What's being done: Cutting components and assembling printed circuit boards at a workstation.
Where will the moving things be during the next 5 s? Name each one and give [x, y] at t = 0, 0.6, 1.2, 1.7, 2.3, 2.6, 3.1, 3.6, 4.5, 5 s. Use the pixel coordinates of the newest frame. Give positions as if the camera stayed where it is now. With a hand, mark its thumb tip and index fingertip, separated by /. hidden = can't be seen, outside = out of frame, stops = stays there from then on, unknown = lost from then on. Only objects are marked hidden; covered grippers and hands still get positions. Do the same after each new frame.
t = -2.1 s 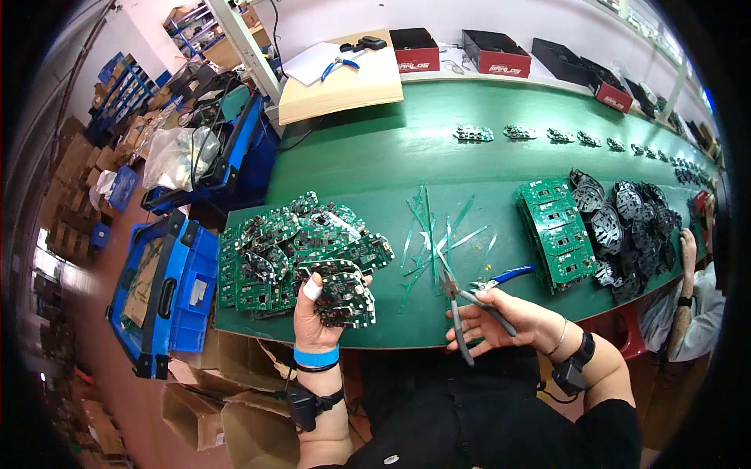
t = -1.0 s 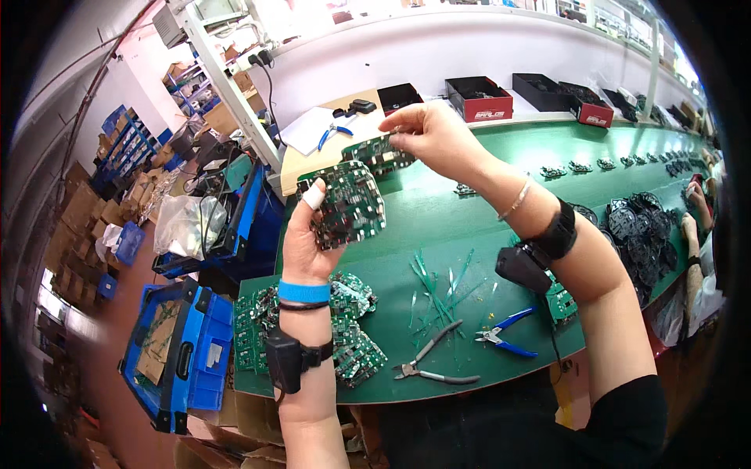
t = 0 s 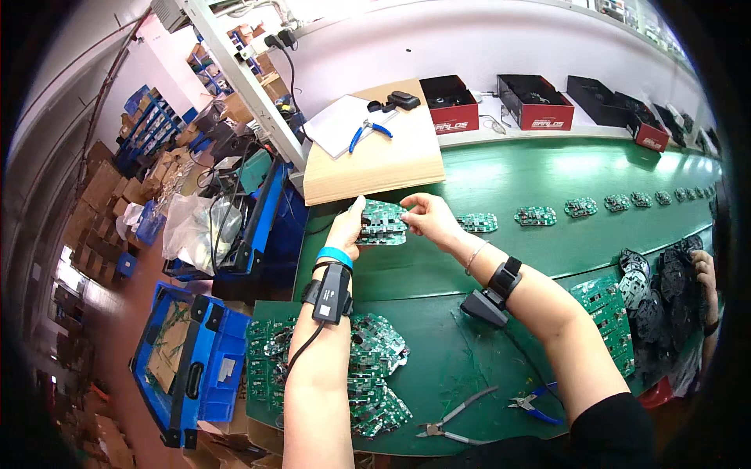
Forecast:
small green circuit board: [385, 219] [417, 230] [414, 228] [419, 227] [426, 228] [433, 228] [428, 228] [467, 247] stops
small green circuit board: [380, 227] [340, 248] [350, 251] [367, 246] [375, 243] [371, 241] [396, 239] stops
small green circuit board: [378, 227] [338, 247] [344, 249] [352, 246] [323, 248] [328, 248] [328, 243] [345, 267] stops
green circuit board panel: [604, 321] [604, 321] [604, 321] [604, 321] [604, 321] [604, 321] [604, 321] [604, 321] [586, 341] [378, 413]
left hand: [361, 195]/[374, 206] [335, 239]/[331, 240] [344, 235]/[337, 233] [354, 225]/[351, 230] [326, 234]/[316, 237] [330, 243]/[318, 240] [328, 236]/[317, 233] [343, 208]/[339, 203] [545, 389]/[549, 347] [324, 410]/[364, 380]
right hand: [399, 217]/[399, 206] [429, 224]/[429, 215] [437, 226]/[429, 216] [439, 224]/[432, 216] [416, 252]/[409, 243] [388, 252]/[383, 237] [426, 234]/[425, 218] [466, 215]/[461, 191] [571, 402]/[619, 318] [538, 422]/[540, 384]

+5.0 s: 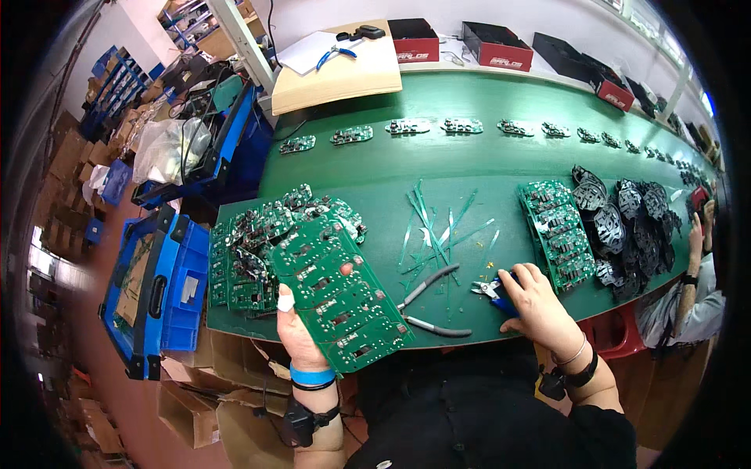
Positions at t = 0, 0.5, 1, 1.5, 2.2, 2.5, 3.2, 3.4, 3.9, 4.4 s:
blue-handled cutters: [498, 294] [516, 259] [460, 266] [458, 270] [456, 270] [476, 268] [465, 282] [455, 285] [451, 287] [448, 286]
green circuit board panel: [338, 293] [420, 295] [422, 301] [424, 303] [422, 305] [399, 304] [411, 287] stops
left hand: [282, 283]/[323, 253] [374, 277]/[419, 262] [389, 283]/[423, 268] [398, 290]/[420, 267] [394, 289]/[417, 266] [354, 283]/[398, 265] [360, 275]/[409, 261] [373, 276]/[409, 259] [373, 279]/[399, 254] [366, 275]/[402, 256]
right hand: [506, 321]/[502, 274] [527, 285]/[489, 254] [474, 286]/[469, 240] [475, 289]/[471, 243] [476, 289]/[470, 246] [486, 287]/[483, 249] [484, 299]/[479, 254] [474, 305]/[465, 259] [471, 307]/[464, 261] [471, 305]/[461, 263]

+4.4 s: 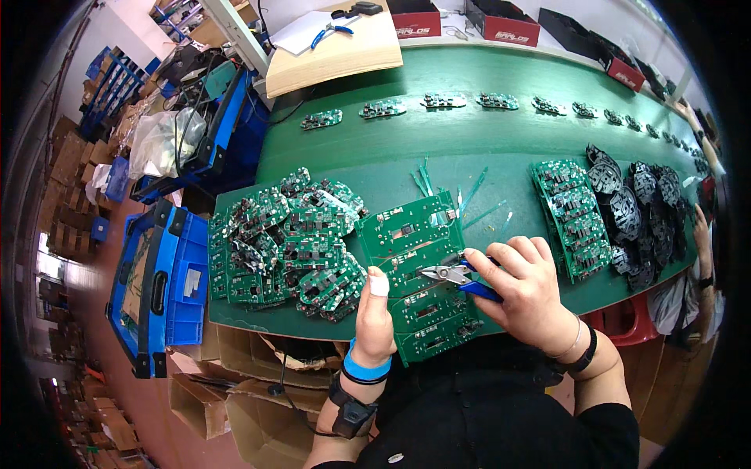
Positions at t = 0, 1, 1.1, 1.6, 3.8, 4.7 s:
blue-handled cutters: [460, 277] [476, 289] [474, 288] [467, 291] [467, 306] [484, 262]
green circuit board panel: [420, 277] [412, 253] [412, 254] [408, 253] hidden [409, 279]
left hand: [371, 266]/[410, 244] [358, 240]/[408, 221] [361, 239]/[406, 220] [357, 245]/[399, 220] unknown
right hand: [484, 296]/[474, 253] [495, 311]/[485, 262] [493, 309]/[483, 261] [490, 309]/[481, 262] [496, 324]/[483, 281] [491, 280]/[495, 238]

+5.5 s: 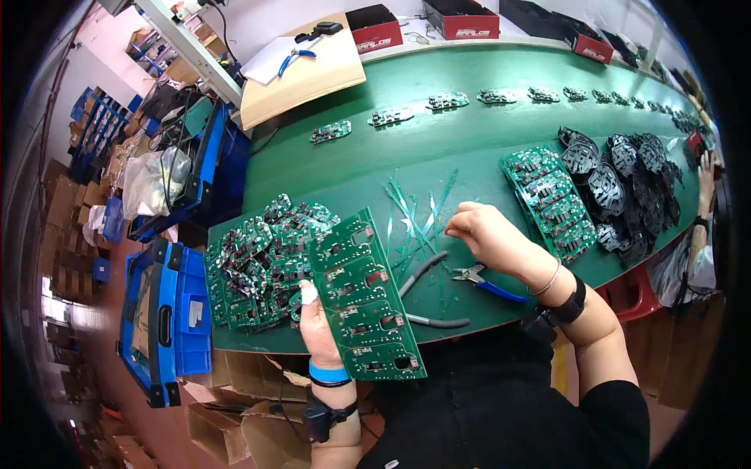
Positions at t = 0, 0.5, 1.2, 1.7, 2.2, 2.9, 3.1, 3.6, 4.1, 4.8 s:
grey-handled pliers: [417, 299] [412, 304] [439, 259] [462, 266] [468, 230] [471, 242] [472, 237] [467, 274] [477, 274] [474, 171]
green circuit board panel: [365, 299] [325, 286] [352, 257] [386, 246] [387, 249] [407, 259] [400, 253] [370, 231] [372, 226] [417, 212]
thin green panel edge strip: hidden hidden hidden hidden hidden hidden hidden [412, 219] [437, 219] hidden
left hand: [305, 280]/[350, 256] [268, 282]/[302, 253] [299, 251]/[309, 229] [331, 231]/[377, 214] [338, 231]/[346, 206] [365, 231]/[385, 209] [353, 228]/[371, 207] [320, 219]/[332, 198] [320, 206]/[364, 185] [366, 195]/[387, 176]
right hand: [451, 236]/[452, 234] [447, 322]/[418, 269] [459, 284]/[439, 258] [486, 284]/[456, 282] [483, 254]/[465, 233] [499, 256]/[463, 259] [494, 257]/[467, 250] [486, 295]/[467, 274] [499, 278]/[465, 286] [453, 227]/[455, 181]

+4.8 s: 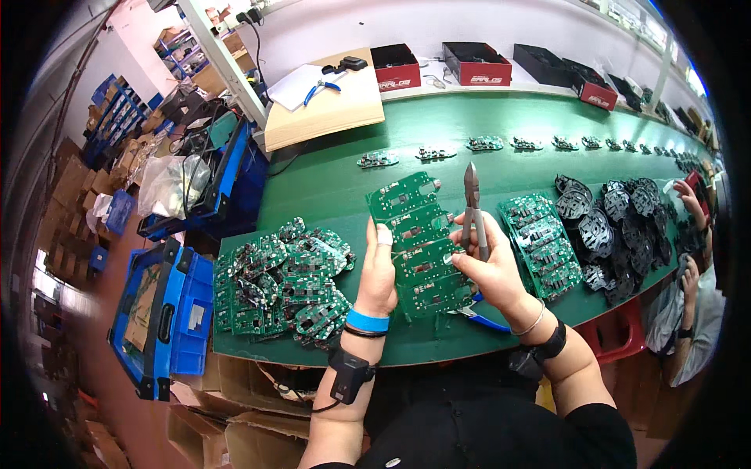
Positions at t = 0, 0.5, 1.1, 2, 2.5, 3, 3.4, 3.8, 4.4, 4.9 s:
grey-handled pliers: [473, 213] [438, 244] [474, 281] [469, 261] [471, 267] [472, 267] [472, 254] [463, 255] [460, 253] [476, 222]
green circuit board panel: [420, 246] [398, 249] [404, 251] [407, 256] [410, 258] hidden hidden hidden hidden hidden
small green circuit board: hidden hidden hidden hidden hidden [413, 315] [413, 315] [413, 315] [413, 315] [423, 288]
small green circuit board: hidden hidden hidden hidden hidden [392, 242] [389, 229] [394, 230] [378, 215] [388, 329]
small green circuit board: hidden hidden hidden hidden hidden [391, 246] [387, 234] [392, 234] [378, 219] [386, 328]
small green circuit board: hidden hidden hidden hidden hidden [399, 205] [396, 223] [399, 226] [380, 213] [384, 322]
thin green panel edge strip: hidden hidden hidden hidden [441, 247] [438, 259] [438, 259] [438, 259] [438, 259] [456, 231]
left hand: [376, 227]/[396, 212] [367, 247]/[393, 232] [390, 250]/[399, 240] [398, 252]/[406, 244] [398, 250]/[410, 244] [356, 228]/[377, 226] [369, 217]/[375, 217] [374, 217]/[381, 218] [358, 205]/[369, 205] [364, 318]/[379, 298]
right hand: [450, 261]/[456, 222] [444, 283]/[445, 233] [476, 303]/[467, 285] [471, 282]/[464, 270] [478, 279]/[461, 277] [482, 281]/[463, 275] [471, 279]/[466, 254] [470, 276]/[461, 263] [474, 267]/[457, 272] [482, 235]/[466, 229]

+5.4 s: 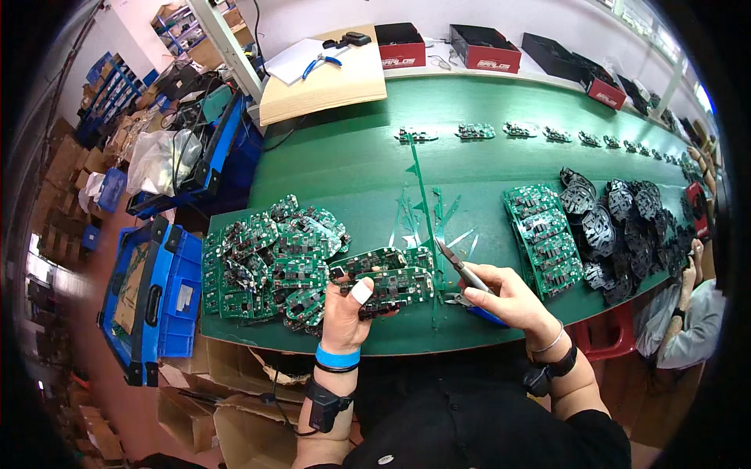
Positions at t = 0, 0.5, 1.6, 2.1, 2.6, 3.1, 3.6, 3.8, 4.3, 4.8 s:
grey-handled pliers: [465, 272] [464, 279] [386, 323] [393, 317] stops
small green circuit board: [393, 287] [395, 290] [303, 279] [348, 75] [372, 135] [345, 110] [345, 110] hidden hidden hidden
small green circuit board: [385, 284] [386, 286] [310, 273] [295, 123] [297, 147] [310, 142] [330, 133] [340, 151] [338, 152] [359, 156]
small green circuit board: [383, 283] [384, 285] [308, 273] [287, 126] [292, 148] [291, 150] [304, 165] stops
small green circuit board: [380, 277] [381, 279] [307, 269] [285, 120] [290, 146] [283, 148] [275, 154] [268, 157] [287, 155] [300, 149]
thin green panel edge strip: [425, 223] [434, 226] [440, 232] [440, 232] hidden hidden hidden hidden hidden hidden
left hand: [364, 279]/[370, 264] [366, 279]/[372, 263] [276, 257]/[292, 244] [260, 116]/[272, 112] [289, 134]/[290, 140] [276, 134]/[283, 144] [275, 149]/[278, 155] [267, 152]/[268, 154] [276, 144]/[281, 148] [288, 137]/[293, 140]
right hand: [466, 294]/[457, 274] [470, 297]/[456, 281] [401, 328]/[384, 289] [373, 72]/[363, 66] [384, 129]/[381, 127] [325, 141]/[325, 134] [345, 134]/[345, 128] [352, 147]/[352, 143] [354, 145]/[351, 140] [372, 146]/[369, 143]

